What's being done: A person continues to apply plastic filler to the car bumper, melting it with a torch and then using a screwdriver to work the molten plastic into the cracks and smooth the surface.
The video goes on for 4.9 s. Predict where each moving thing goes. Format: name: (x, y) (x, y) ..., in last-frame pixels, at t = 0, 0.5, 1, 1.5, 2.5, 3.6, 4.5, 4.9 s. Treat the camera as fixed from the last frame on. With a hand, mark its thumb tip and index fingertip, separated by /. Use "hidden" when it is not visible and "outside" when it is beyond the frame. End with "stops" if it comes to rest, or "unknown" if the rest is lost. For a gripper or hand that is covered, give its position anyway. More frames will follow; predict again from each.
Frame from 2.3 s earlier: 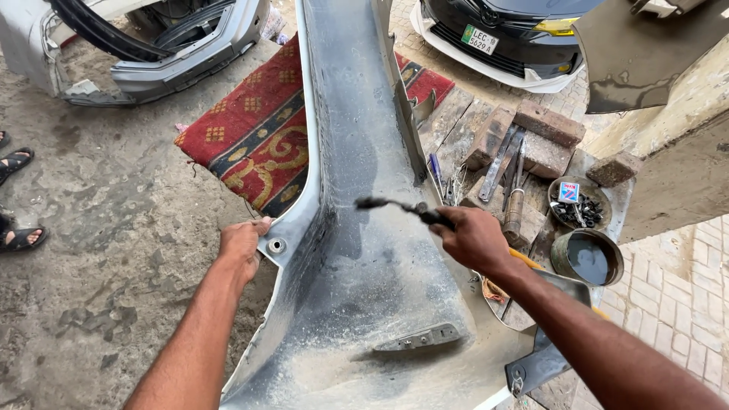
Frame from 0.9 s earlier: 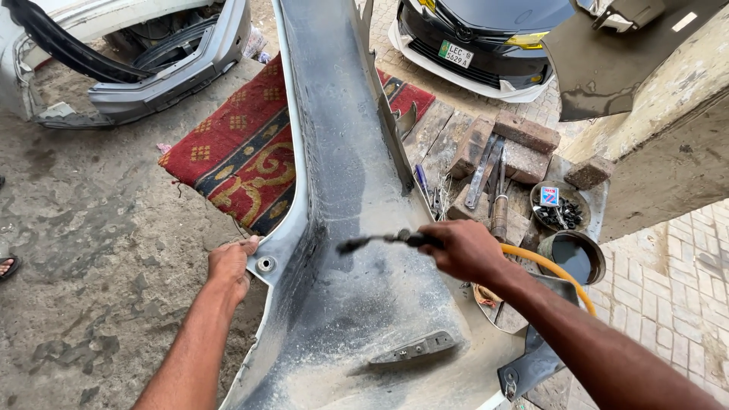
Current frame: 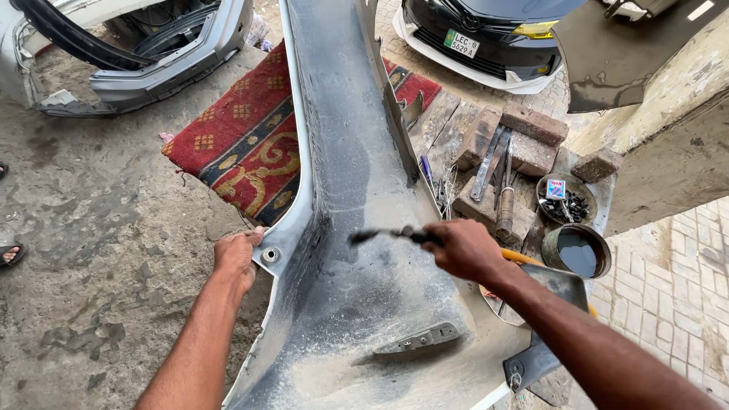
gas torch with orange hose: (410, 233) (405, 217) (399, 223) (403, 230) (399, 225) (405, 216) (400, 213) (403, 242)
right hand: (428, 249)/(422, 243) (420, 238)/(418, 226) (413, 241)/(411, 231) (420, 247)/(415, 235) (417, 240)/(412, 225) (421, 235)/(417, 224) (411, 232)/(410, 218) (421, 254)/(415, 241)

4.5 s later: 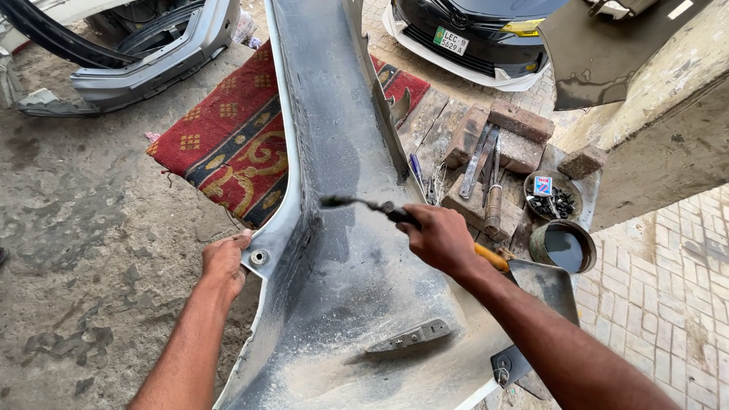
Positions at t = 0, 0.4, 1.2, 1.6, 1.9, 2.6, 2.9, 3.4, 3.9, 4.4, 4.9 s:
gas torch with orange hose: (390, 211) (392, 240) (401, 230) (400, 231) (396, 233) (394, 222) (393, 218) (396, 197) (382, 198) (388, 234) (381, 238)
left hand: (248, 230)/(248, 234) (247, 234)/(246, 240) (254, 231)/(286, 238) (256, 231)/(291, 237) (256, 230)/(289, 238) (255, 231)/(290, 240) (253, 230)/(287, 237) stops
right hand: (400, 230)/(399, 216) (411, 252)/(405, 239) (414, 245)/(414, 235) (415, 242)/(414, 232) (413, 243)/(412, 235) (408, 232)/(404, 226) (408, 225)/(405, 225) (403, 212)/(404, 209) (394, 209)/(392, 206) (407, 241)/(410, 242) (399, 250)/(393, 240)

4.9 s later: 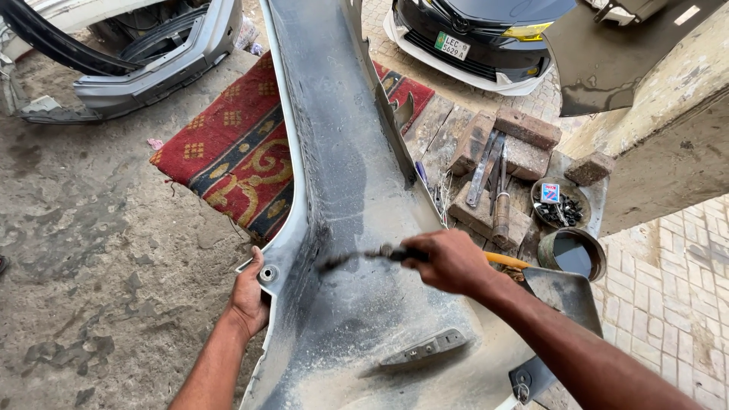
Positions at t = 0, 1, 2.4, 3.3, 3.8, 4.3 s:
gas torch with orange hose: (388, 253) (399, 250) (400, 224) (396, 273) (391, 248) (451, 201)
right hand: (407, 265)/(401, 255) (418, 267)/(413, 254) (419, 245)/(417, 241) (414, 283)/(411, 275) (408, 262)/(403, 247) (465, 213)/(455, 208)

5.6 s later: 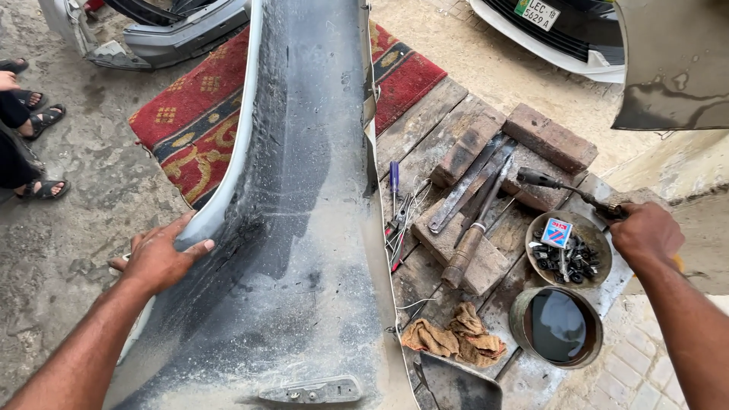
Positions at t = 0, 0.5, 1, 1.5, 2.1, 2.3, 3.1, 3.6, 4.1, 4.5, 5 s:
grey plastic car bumper: (310, 228) (310, 231) (309, 227) (308, 228) (302, 214) (304, 222) (285, 225) (272, 225) (281, 221) stops
gas torch with orange hose: (598, 205) (602, 213) (604, 207) (586, 191) (588, 206) stops
blue-handled screwdriver: (394, 186) (394, 186) (394, 186) (394, 186) (394, 186) (398, 179) (253, 221) (246, 253) (250, 253) (247, 254) (239, 264)
left hand: (212, 242)/(194, 214) (210, 243)/(192, 212) (210, 241)/(192, 212) (210, 245)/(189, 214) (215, 267)/(194, 212) (212, 269)/(192, 215) (182, 247)/(184, 239) (167, 258)/(201, 246) (182, 286)/(174, 280) (187, 284)/(173, 283) (189, 283)/(179, 281)
right hand: (610, 216)/(620, 205) (618, 227)/(629, 217) (618, 215)/(617, 218) (563, 182)/(583, 188) (400, 195)/(401, 186) (401, 204)/(400, 193) (260, 241)/(271, 226) (251, 262)/(261, 260) (256, 259)/(266, 267) (257, 261)/(260, 269) (250, 268)/(255, 286)

